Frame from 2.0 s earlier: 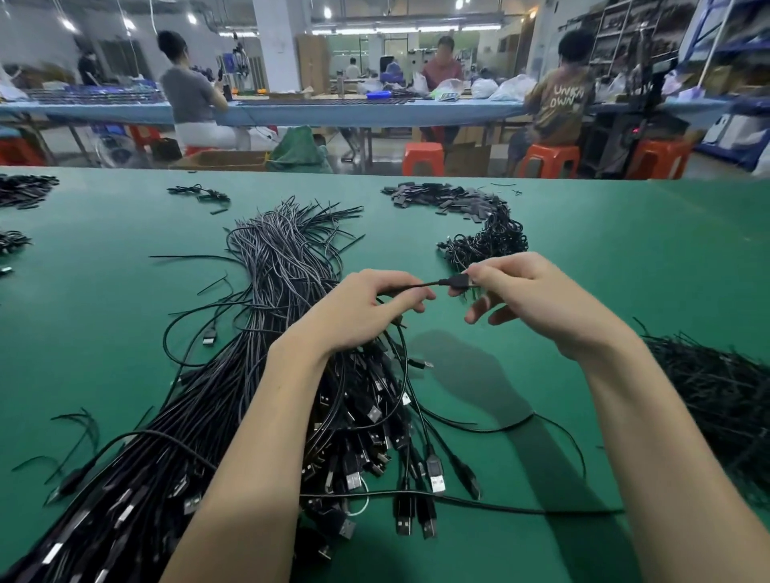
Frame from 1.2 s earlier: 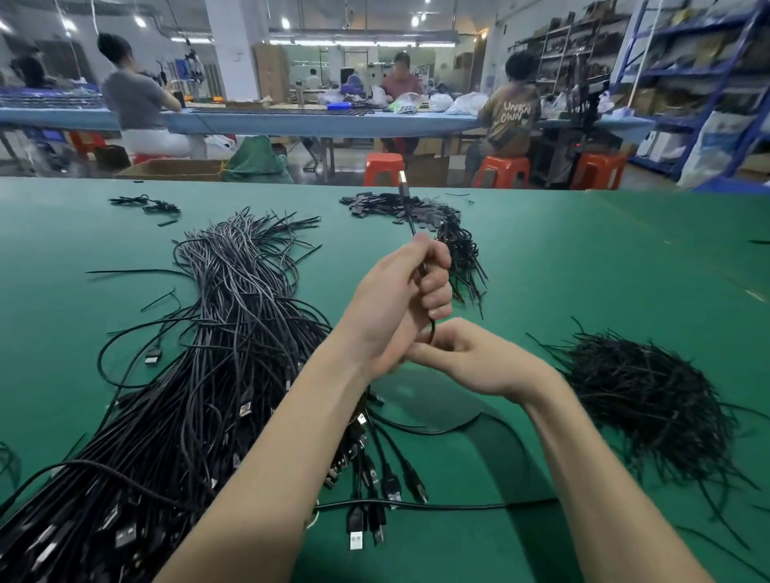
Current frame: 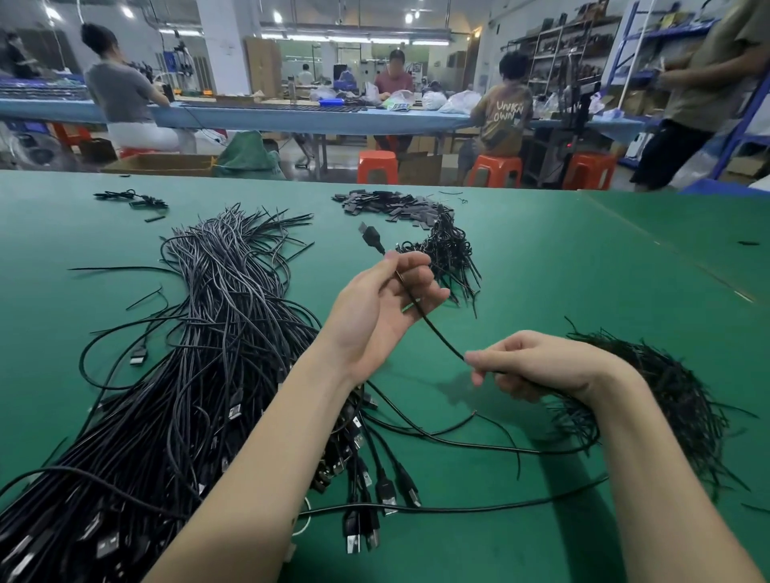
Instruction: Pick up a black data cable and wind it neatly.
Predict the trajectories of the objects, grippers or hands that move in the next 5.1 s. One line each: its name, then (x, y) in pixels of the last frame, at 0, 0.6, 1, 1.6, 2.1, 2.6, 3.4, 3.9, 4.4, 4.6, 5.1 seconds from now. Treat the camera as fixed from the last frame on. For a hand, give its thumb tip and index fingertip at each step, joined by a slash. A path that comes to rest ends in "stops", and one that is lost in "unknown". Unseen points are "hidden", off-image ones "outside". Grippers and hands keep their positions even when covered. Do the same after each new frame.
black USB cable: (451, 349) (433, 328) (409, 311) (401, 309) (401, 292) (385, 284) (418, 318) (400, 297) (419, 323) (424, 308) (421, 305)
left hand: (398, 254)/(432, 266) (437, 285)/(467, 307) (386, 266)/(428, 269) (405, 265)/(442, 286) (386, 252)/(431, 254) (368, 251)/(399, 245) (423, 285)/(449, 316) (389, 261)/(414, 276) (412, 265)/(417, 291) (411, 269)/(422, 302) (418, 294)/(436, 287)
right hand: (460, 361)/(476, 387) (441, 259)/(433, 269) (455, 376)/(446, 366) (483, 290)/(483, 284) (425, 350)/(429, 348) (454, 352)/(456, 373) (448, 279)/(431, 281) (427, 336)/(435, 335) (426, 295)/(420, 294) (429, 294)/(426, 287) (427, 302)/(412, 311)

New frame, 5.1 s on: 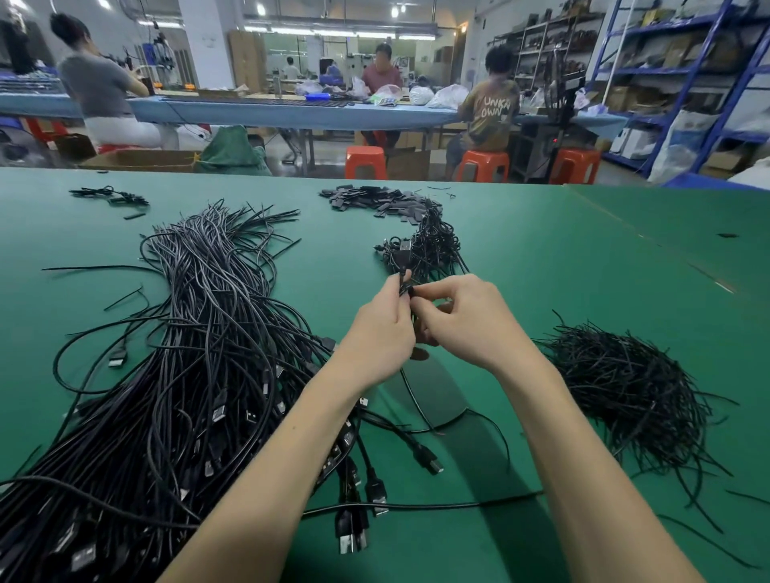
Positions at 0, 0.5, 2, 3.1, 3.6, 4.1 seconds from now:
black USB cable: (409, 301) (432, 308) (401, 311) (410, 309) (414, 300) (449, 307)
black twist tie: (497, 428) (497, 428) (476, 401) (411, 300) (432, 299) (447, 299)
left hand: (405, 290)/(424, 282) (429, 304)/(446, 317) (396, 307)/(394, 306) (402, 293)/(406, 306) (412, 286)/(412, 297) (443, 313)/(438, 313)
right hand: (414, 297)/(400, 307) (418, 285)/(427, 304) (479, 408)/(489, 406) (420, 304)/(412, 301) (435, 306)/(440, 297) (431, 295)/(424, 279)

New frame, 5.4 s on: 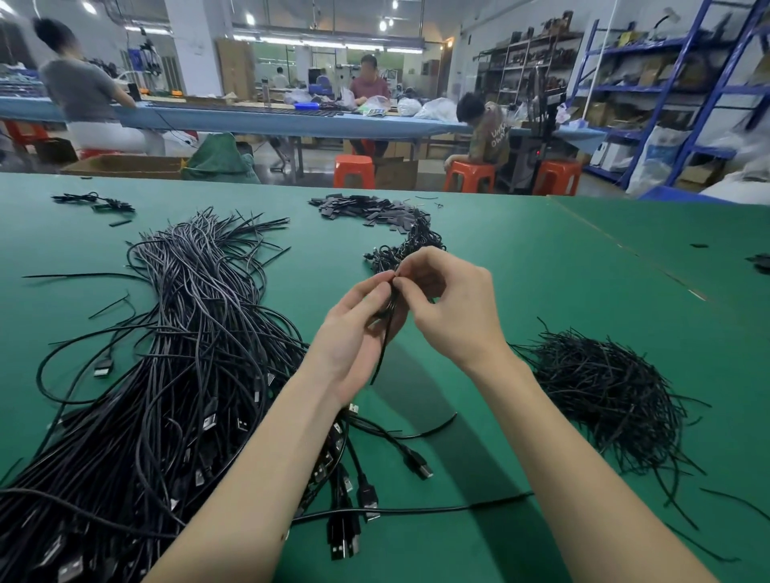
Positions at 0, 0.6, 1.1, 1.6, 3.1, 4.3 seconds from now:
black twist tie: (393, 282) (411, 296) (400, 296) stops
left hand: (386, 288)/(396, 275) (407, 303)/(399, 281) (397, 298)/(392, 279) stops
right hand: (406, 282)/(401, 280) (413, 302)/(413, 292) (406, 293)/(407, 292) (407, 304)/(404, 280) (407, 310)/(404, 298) (407, 298)/(406, 294)

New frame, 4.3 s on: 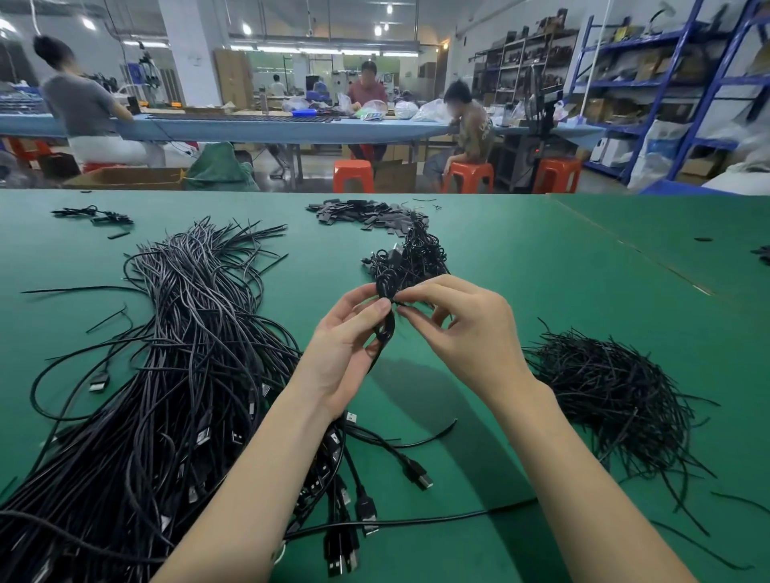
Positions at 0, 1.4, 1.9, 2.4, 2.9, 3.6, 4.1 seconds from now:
black USB cable: (387, 310) (404, 250) (400, 262) hidden hidden hidden hidden
black USB cable: hidden hidden hidden (341, 410) (347, 358) (360, 306) (395, 304)
left hand: (388, 308)/(383, 287) (370, 317)/(377, 317) (371, 311)/(377, 317) (359, 282)/(366, 302) (355, 317)/(356, 334) (374, 297)/(375, 334) (403, 258)/(421, 298)
right hand: (401, 304)/(401, 299) (408, 255)/(403, 251) (399, 264)/(398, 255) (342, 413)/(352, 405) (367, 363)/(375, 361) (412, 300)/(396, 300) (357, 354)/(353, 348)

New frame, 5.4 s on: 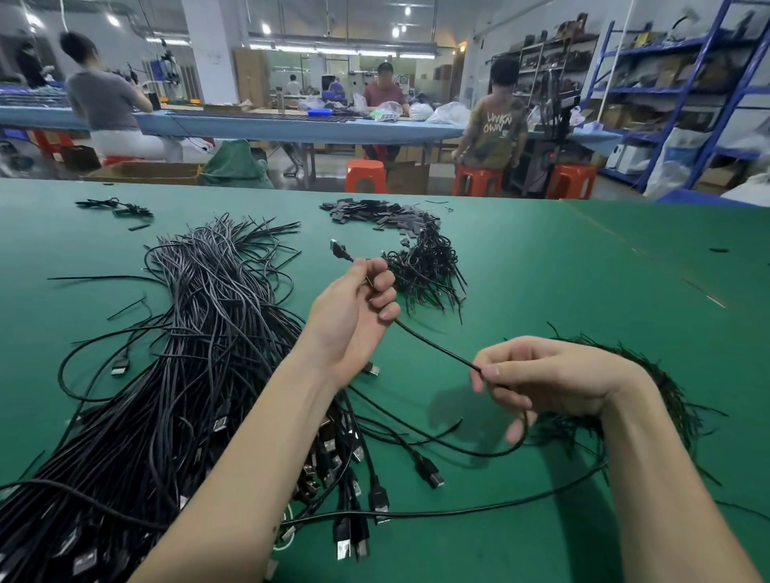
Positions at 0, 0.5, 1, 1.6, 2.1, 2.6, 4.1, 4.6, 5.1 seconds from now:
black USB cable: (445, 351) (430, 343) (402, 329) (390, 322) (433, 316) (383, 303) (418, 329) (411, 310) (428, 313)
left hand: (361, 259)/(383, 269) (403, 262)/(421, 292) (407, 284)/(445, 300) (398, 275)/(435, 303) (403, 298)/(426, 326) (372, 265)/(413, 265) (398, 292)/(409, 321) (402, 311)/(409, 308) (417, 306)/(417, 317)
right hand: (479, 379)/(473, 399) (447, 335)/(457, 352) (443, 272)/(428, 273) (456, 305)/(447, 294) (426, 306)/(424, 309) (430, 362)/(426, 347) (424, 310)/(420, 307) (414, 282)/(409, 280) (424, 288)/(428, 295)

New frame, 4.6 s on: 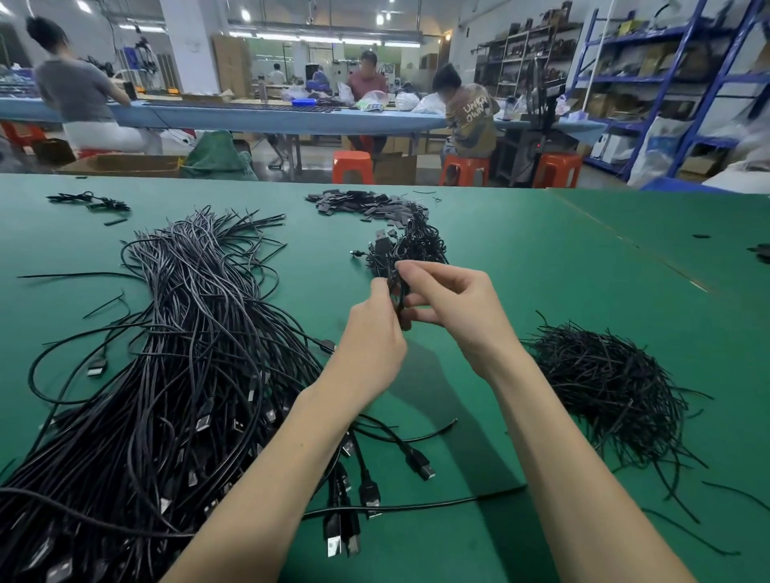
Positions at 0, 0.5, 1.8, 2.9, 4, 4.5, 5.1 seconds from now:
black USB cable: (399, 301) (416, 303) (390, 304) (402, 301) (366, 288) (359, 287) (359, 293)
black twist tie: hidden hidden (390, 295) (419, 294) (372, 275) stops
left hand: (390, 302)/(397, 299) (405, 296)/(405, 308) (376, 292)/(377, 299) (404, 287)/(392, 301) (376, 285)/(366, 281) (370, 285)/(365, 283) (376, 286)/(372, 285)
right hand: (401, 272)/(396, 270) (412, 278)/(417, 285) (404, 296)/(393, 287) (428, 302)/(419, 300) (378, 284)/(369, 285) (381, 280)/(371, 272) (372, 271)/(376, 272)

